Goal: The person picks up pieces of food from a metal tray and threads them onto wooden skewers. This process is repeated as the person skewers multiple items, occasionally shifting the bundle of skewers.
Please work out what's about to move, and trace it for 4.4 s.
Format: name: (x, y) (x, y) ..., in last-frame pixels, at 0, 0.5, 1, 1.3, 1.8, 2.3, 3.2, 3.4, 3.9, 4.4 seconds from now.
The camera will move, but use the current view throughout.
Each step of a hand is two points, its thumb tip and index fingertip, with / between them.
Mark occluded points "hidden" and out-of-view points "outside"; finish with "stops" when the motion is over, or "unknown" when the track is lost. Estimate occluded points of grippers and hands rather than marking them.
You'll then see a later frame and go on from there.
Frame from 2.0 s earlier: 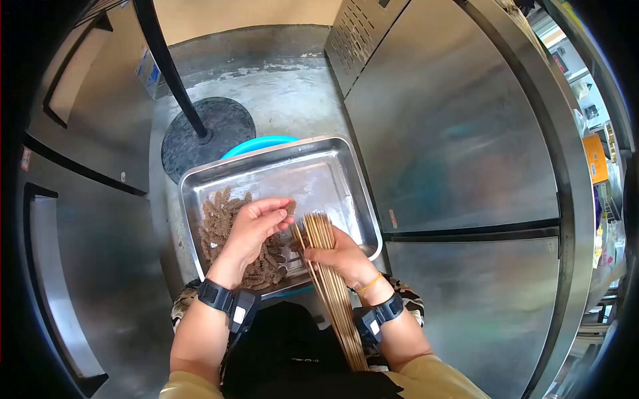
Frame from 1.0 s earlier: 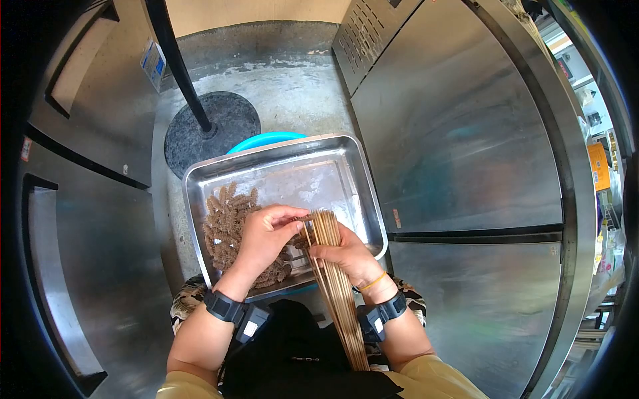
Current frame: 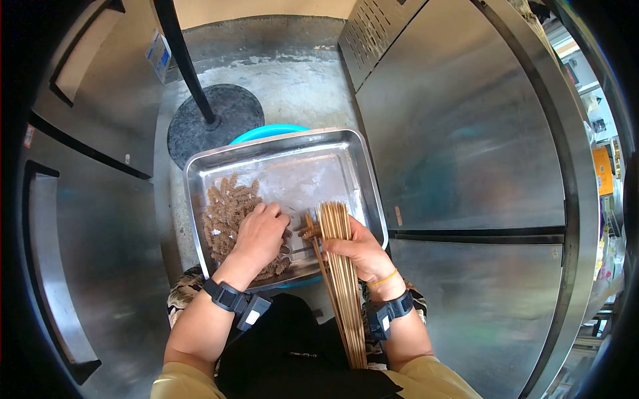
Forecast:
bundle of wooden skewers: (344, 281) (340, 282) (336, 282) (337, 281) (338, 282) (337, 280) (331, 281) (331, 281) (334, 279) (338, 280)
brown ridged food piece: hidden (292, 205) (301, 205) (301, 201) (304, 204) (304, 205) (295, 210) (296, 211) (303, 228) (309, 234)
left hand: (277, 233)/(283, 223) (287, 206)/(288, 203) (292, 204)/(299, 201) (291, 202)/(297, 197) (295, 209)/(300, 203) (297, 210)/(302, 202) (289, 212)/(290, 207) (289, 214)/(291, 208) (296, 232)/(300, 223) (310, 242)/(313, 234)
right hand: (326, 246)/(321, 221) (315, 247)/(316, 219) (310, 247)/(310, 220) (310, 248)/(310, 221) (311, 248)/(310, 220) (310, 247)/(311, 217) (303, 250)/(305, 225) (303, 250)/(306, 225) (306, 250)/(310, 219) (322, 249)/(318, 230)

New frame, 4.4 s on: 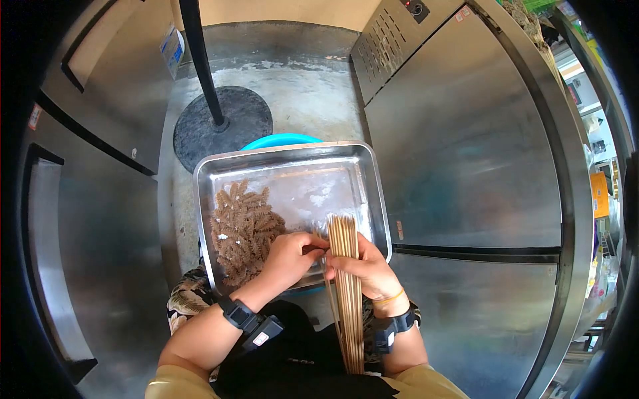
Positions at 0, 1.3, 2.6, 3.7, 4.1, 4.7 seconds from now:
left hand: (320, 252)/(323, 245) (286, 237)/(291, 228) (308, 219)/(311, 201) (309, 224)/(313, 212) (312, 221)/(314, 210) (307, 219)/(310, 206)
right hand: (334, 261)/(330, 243) (329, 255)/(325, 243) (319, 256)/(320, 232) (321, 255)/(322, 226) stops

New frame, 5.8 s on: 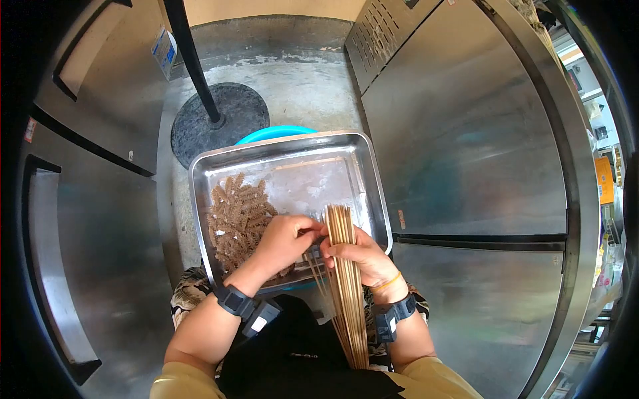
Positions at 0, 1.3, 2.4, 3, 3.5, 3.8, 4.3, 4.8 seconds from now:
brown ridged food piece: (318, 232) (306, 241) hidden hidden hidden hidden hidden hidden
brown ridged food piece: hidden (278, 216) (303, 206) (304, 206) (309, 215) (320, 235) stops
left hand: (315, 231)/(320, 226) (267, 221)/(270, 214) (296, 211)/(297, 199) (298, 213)/(300, 202) (304, 222)/(307, 212) (313, 241)/(318, 232) (318, 238)/(321, 233) (287, 244)/(292, 229)
right hand: (331, 250)/(324, 231) (321, 251)/(322, 231) (311, 251)/(315, 221) (312, 251)/(316, 219) (314, 249)/(319, 219) (320, 243)/(325, 217) (341, 254)/(333, 239) (339, 248)/(335, 228)

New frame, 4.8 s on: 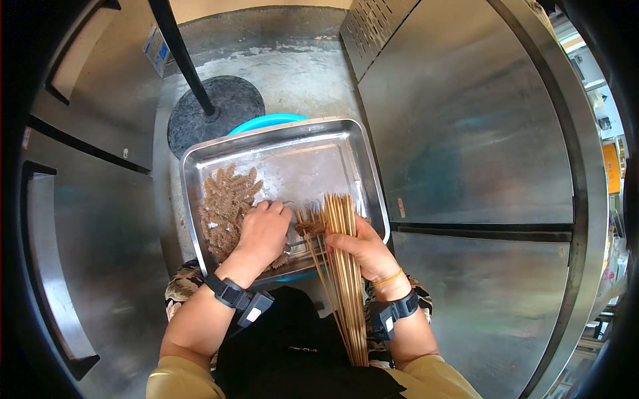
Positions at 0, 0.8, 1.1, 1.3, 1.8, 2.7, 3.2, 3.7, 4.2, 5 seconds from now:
bundle of wooden skewers: (348, 276) (342, 274) (336, 276) (334, 277) (334, 275) (333, 275) (339, 274) stops
brown ridged food piece: (310, 228) (299, 227) (295, 229) hidden hidden hidden hidden hidden hidden hidden
brown ridged food piece: hidden hidden (277, 206) (284, 198) (289, 191) (297, 195) (310, 224) (313, 226) (304, 225) (299, 226)
left hand: (279, 235)/(284, 219) (256, 231)/(263, 229) (271, 210)/(273, 206) (275, 193)/(282, 194) (277, 189)/(284, 185) (286, 194)/(291, 190) (308, 230)/(312, 221) (309, 221)/(311, 212) (283, 248)/(288, 235) (278, 244)/(279, 239)
right hand: (330, 238)/(326, 217) (320, 237)/(317, 216) (314, 241)/(309, 214) (306, 243)/(303, 214) (305, 240)/(304, 215) (304, 241)/(304, 217) (313, 237)/(313, 213) (325, 241)/(319, 218) (325, 240)/(321, 216) (318, 237)/(315, 215)

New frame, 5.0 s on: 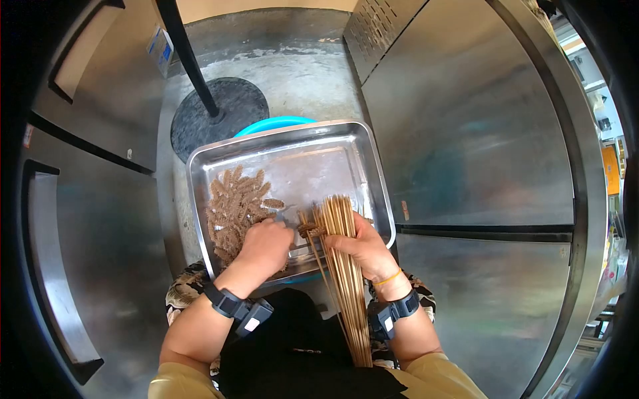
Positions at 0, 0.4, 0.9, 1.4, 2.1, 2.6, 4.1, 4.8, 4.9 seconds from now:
bundle of wooden skewers: (348, 277) (343, 293) (340, 291) (339, 277) (339, 275) (339, 275) (350, 273) (340, 273) (341, 273)
brown ridged food piece: hidden (289, 197) (277, 203) (295, 183) (300, 188) (305, 191) (318, 218) hidden hidden
left hand: (286, 245)/(287, 241) (290, 205)/(291, 193) (270, 202)/(282, 200) (287, 180)/(297, 180) (292, 182)/(303, 183) (299, 189)/(306, 188) (296, 244)/(296, 230) (298, 200)/(299, 185) (298, 200)/(299, 185)
right hand: (327, 239)/(324, 216) (315, 249)/(314, 224) (314, 234)/(315, 214) (312, 232)/(315, 207) (309, 234)/(314, 207) (311, 232)/(315, 204) (331, 231)/(329, 209) (317, 232)/(312, 211) (316, 235)/(311, 214)

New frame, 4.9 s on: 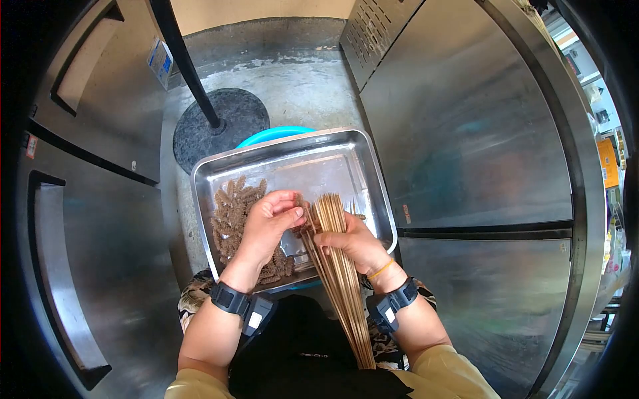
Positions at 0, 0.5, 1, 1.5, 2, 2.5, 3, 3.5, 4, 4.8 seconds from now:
brown ridged food piece: (300, 200) (298, 196) (302, 204) (314, 222) (306, 231) (309, 228) hidden hidden hidden hidden
brown ridged food piece: (276, 211) (276, 211) (276, 211) (276, 211) (279, 212) (286, 214) (295, 195) (297, 196) (298, 200) (321, 220)
left hand: (300, 208)/(301, 193) (298, 206)/(297, 191) (298, 212)/(304, 197) (306, 227)/(311, 218) (272, 220)/(276, 205) (284, 220)/(279, 210) (289, 201)/(294, 191) (292, 205)/(293, 191) (294, 207)/(295, 193) (309, 227)/(317, 219)
right hand: (318, 241)/(313, 221) (313, 242)/(313, 217) (314, 242)/(312, 221) (324, 236)/(323, 215) (332, 238)/(328, 227) (328, 239)/(325, 225) (314, 242)/(308, 215) (308, 243)/(306, 218) (309, 244)/(307, 219) (333, 240)/(326, 219)

